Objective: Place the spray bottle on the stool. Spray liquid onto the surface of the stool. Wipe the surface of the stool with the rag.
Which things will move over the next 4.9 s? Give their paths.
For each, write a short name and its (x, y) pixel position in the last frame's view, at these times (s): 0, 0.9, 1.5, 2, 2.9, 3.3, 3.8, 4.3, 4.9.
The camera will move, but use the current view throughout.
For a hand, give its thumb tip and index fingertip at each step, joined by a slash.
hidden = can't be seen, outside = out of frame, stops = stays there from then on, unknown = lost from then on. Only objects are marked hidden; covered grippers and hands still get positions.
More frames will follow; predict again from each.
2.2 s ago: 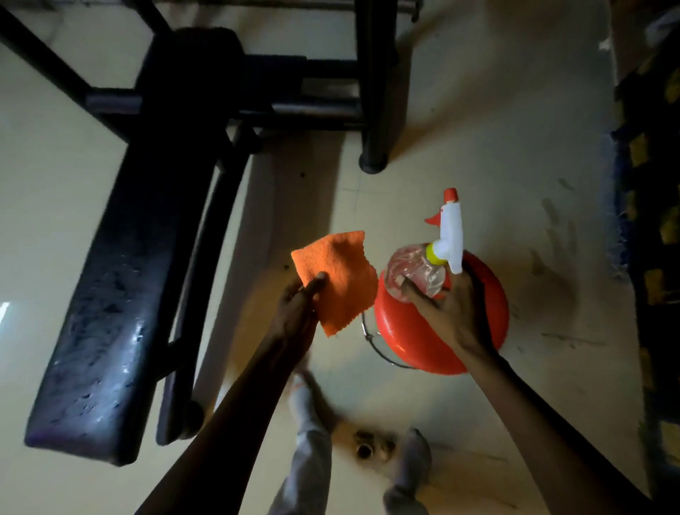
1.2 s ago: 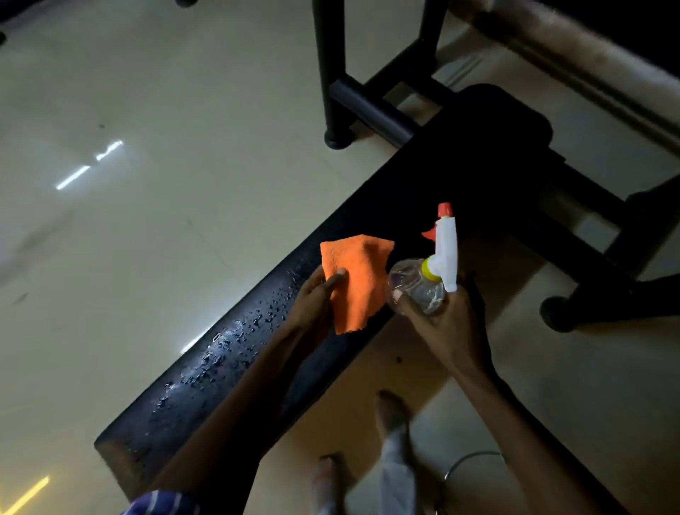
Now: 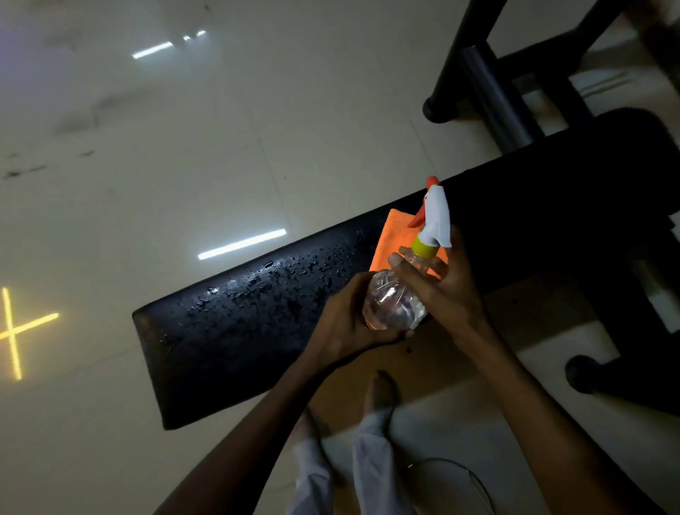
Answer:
orange cleaning rag: (402, 242) (402, 242) (402, 242) (402, 242) (402, 242) (416, 253) (382, 248) (355, 280) (386, 314)
clear spray bottle with white and red trigger head: (413, 268) (409, 366) (279, 439) (295, 481) (492, 309) (513, 251) (489, 239) (461, 247) (467, 251)
left hand: (407, 333)/(383, 276) (291, 361)/(272, 317) (205, 415)/(183, 376) (212, 410)/(190, 368) (374, 305)/(359, 286) (411, 251)/(374, 234) (374, 240)/(375, 241) (341, 269)/(344, 264) (354, 303)/(359, 302)
right hand: (389, 259)/(423, 222) (364, 304)/(369, 308) (215, 395)/(231, 411) (218, 444)/(253, 442) (477, 290)/(488, 290) (505, 228)/(522, 217) (480, 217)/(492, 207) (439, 253)/(476, 215) (407, 309)/(404, 300)

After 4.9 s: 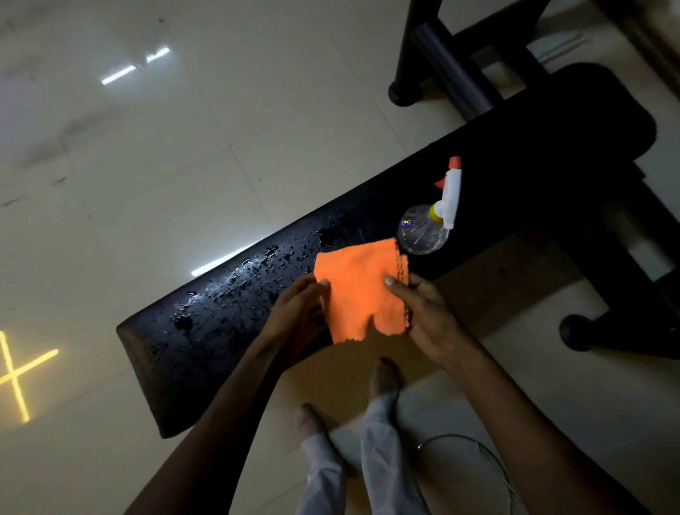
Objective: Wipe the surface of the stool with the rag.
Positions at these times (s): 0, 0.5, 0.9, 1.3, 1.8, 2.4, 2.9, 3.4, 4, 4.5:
orange cleaning rag: (362, 290) (352, 269) (353, 258) (317, 234) (305, 232) (302, 240) (265, 251) (271, 253) (283, 235) (261, 252)
left hand: (329, 283)/(334, 281) (278, 291)/(278, 282) (273, 298)/(258, 277) (260, 304)/(249, 285) (253, 314)/(242, 293) (243, 322)/(231, 301) (222, 338)/(209, 319) (217, 337)/(207, 319) (204, 353)/(191, 331) (196, 358)/(182, 335)
right hand: (382, 281)/(377, 273) (333, 283)/(341, 271) (330, 261)/(332, 229) (296, 244)/(296, 213) (284, 232)/(286, 219) (287, 251)/(279, 229) (249, 263)/(241, 249) (263, 253)/(259, 231) (278, 229)/(283, 230) (256, 251)/(252, 233)

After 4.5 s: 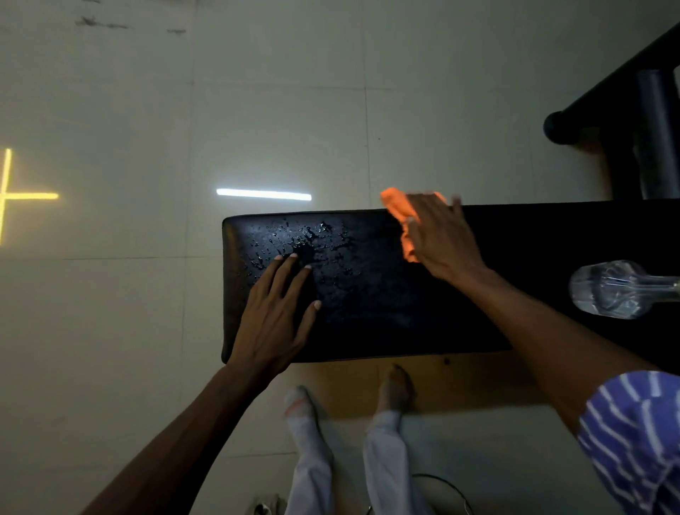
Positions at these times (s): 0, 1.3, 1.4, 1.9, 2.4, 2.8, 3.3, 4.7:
orange cleaning rag: (414, 220) (292, 222) (259, 224) (235, 235) (241, 251) (257, 246) (250, 246) (242, 316)
left hand: (314, 300)/(303, 266) (266, 338)/(258, 305) (265, 344)/(256, 309) (270, 353)/(249, 315) (209, 322)/(182, 295) (291, 254)/(270, 219) (276, 247)/(247, 216) (254, 291)/(214, 275)
right hand: (416, 218)/(415, 196) (293, 220)/(294, 196) (260, 224)/(257, 199) (235, 244)/(224, 213) (240, 262)/(230, 227) (313, 240)/(311, 207) (317, 240)/(314, 207) (316, 257)/(311, 221)

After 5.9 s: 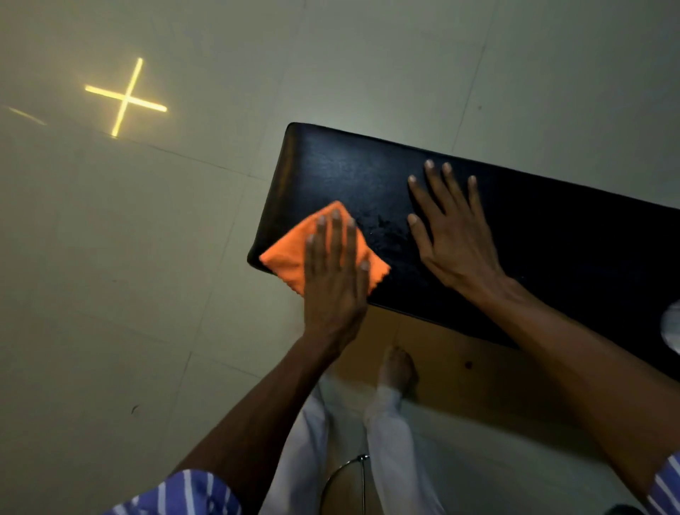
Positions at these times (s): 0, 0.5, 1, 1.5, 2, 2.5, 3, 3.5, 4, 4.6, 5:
orange cleaning rag: (325, 256) (343, 253) (366, 247) (360, 236) (422, 255) (447, 273) (425, 275) (490, 252) (496, 283) (627, 315) (592, 295)
left hand: (357, 256)/(342, 219) (378, 260)/(368, 217) (403, 254)/(402, 210) (306, 224)/(297, 184) (352, 207)/(351, 164) (352, 211)/(351, 169) (353, 215)/(353, 175) (405, 231)/(414, 190) (443, 241)/(453, 198) (495, 259)/(509, 218) (501, 262)/(516, 220)
right hand: (416, 215)/(420, 175) (440, 216)/(442, 176) (443, 214)/(442, 175) (394, 200)/(410, 167) (375, 269)/(381, 227) (403, 288)/(409, 244) (392, 284)/(397, 240) (464, 271)/(485, 231) (486, 315)/(497, 272) (586, 321)/(625, 296) (558, 301)/(608, 273)

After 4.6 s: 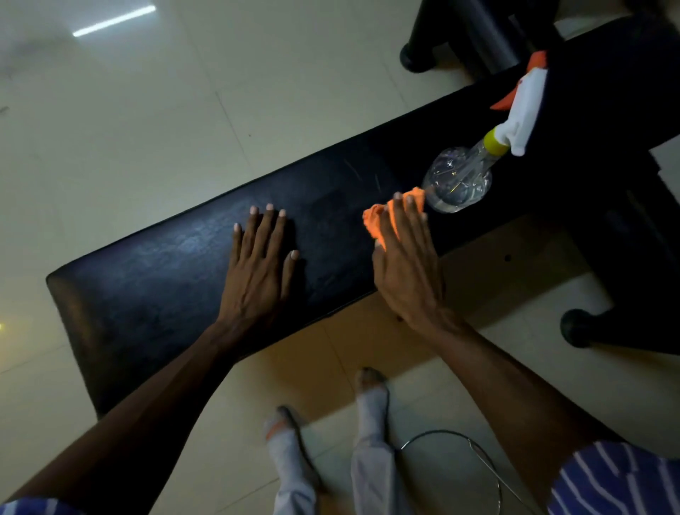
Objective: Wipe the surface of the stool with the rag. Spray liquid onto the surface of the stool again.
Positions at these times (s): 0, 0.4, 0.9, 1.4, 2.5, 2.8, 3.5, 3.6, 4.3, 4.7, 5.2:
orange cleaning rag: (394, 218) (370, 221) (384, 203) (366, 178) (335, 208) (347, 212) stops
clear spray bottle with white and red trigger head: (481, 157) (481, 157) (481, 157) (481, 157) (471, 159) (487, 146) (603, 214) (610, 213) outside outside outside
left hand: (290, 250)/(278, 214) (299, 248)/(286, 211) (318, 244)/(302, 203) (301, 236)/(285, 198) (411, 202)/(402, 194) (426, 197)/(414, 187) (444, 204)/(427, 175) (459, 202)/(442, 166) (572, 179)/(579, 137) (552, 187)/(568, 149) (486, 219)/(491, 182)
right hand: (380, 241)/(387, 205) (356, 242)/(367, 199) (382, 224)/(381, 190) (353, 199)/(358, 167) (455, 127)/(492, 86) (500, 83)/(493, 90) (531, 132)/(513, 143) (542, 131)/(526, 124) outside outside (661, 181)/(627, 193)

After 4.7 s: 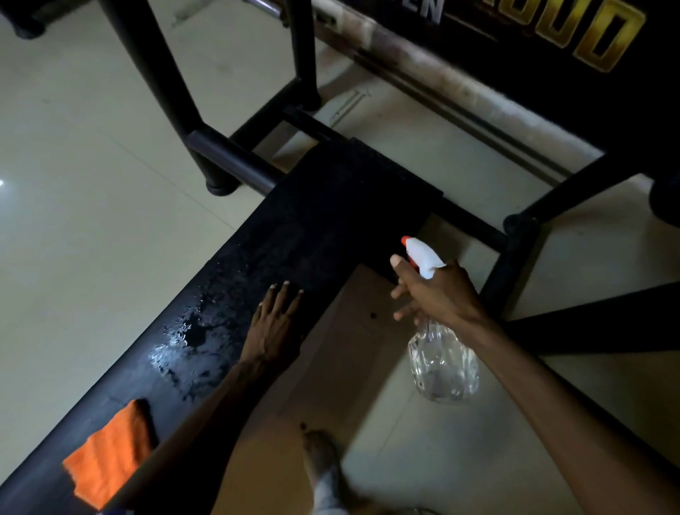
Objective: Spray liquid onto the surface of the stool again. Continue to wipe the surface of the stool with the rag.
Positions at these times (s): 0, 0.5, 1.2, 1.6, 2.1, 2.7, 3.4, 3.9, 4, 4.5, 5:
orange cleaning rag: (109, 454) (109, 454) (109, 454) (109, 454) (109, 454) (100, 478) (163, 425) (165, 350) (187, 373) (189, 368) (176, 313)
clear spray bottle with white and red trigger head: (437, 327) (374, 421) (176, 413) (26, 445) outside outside stops
left hand: (301, 323)/(300, 285) (251, 387)/(246, 349) (196, 461)/(176, 410) (94, 469)/(36, 420) outside outside (121, 434)/(121, 411) (133, 396)/(137, 378) (152, 418)/(158, 396) (132, 401)/(109, 384) (126, 398)/(99, 383)
right hand: (394, 258)/(403, 233) (305, 357)/(316, 345) (124, 389)/(169, 369) outside (122, 450)/(143, 415) (108, 465)/(104, 456) (161, 434)/(138, 404) (224, 358)/(198, 348) (247, 381)/(230, 375) (175, 389)/(164, 352) (154, 322)/(164, 293)

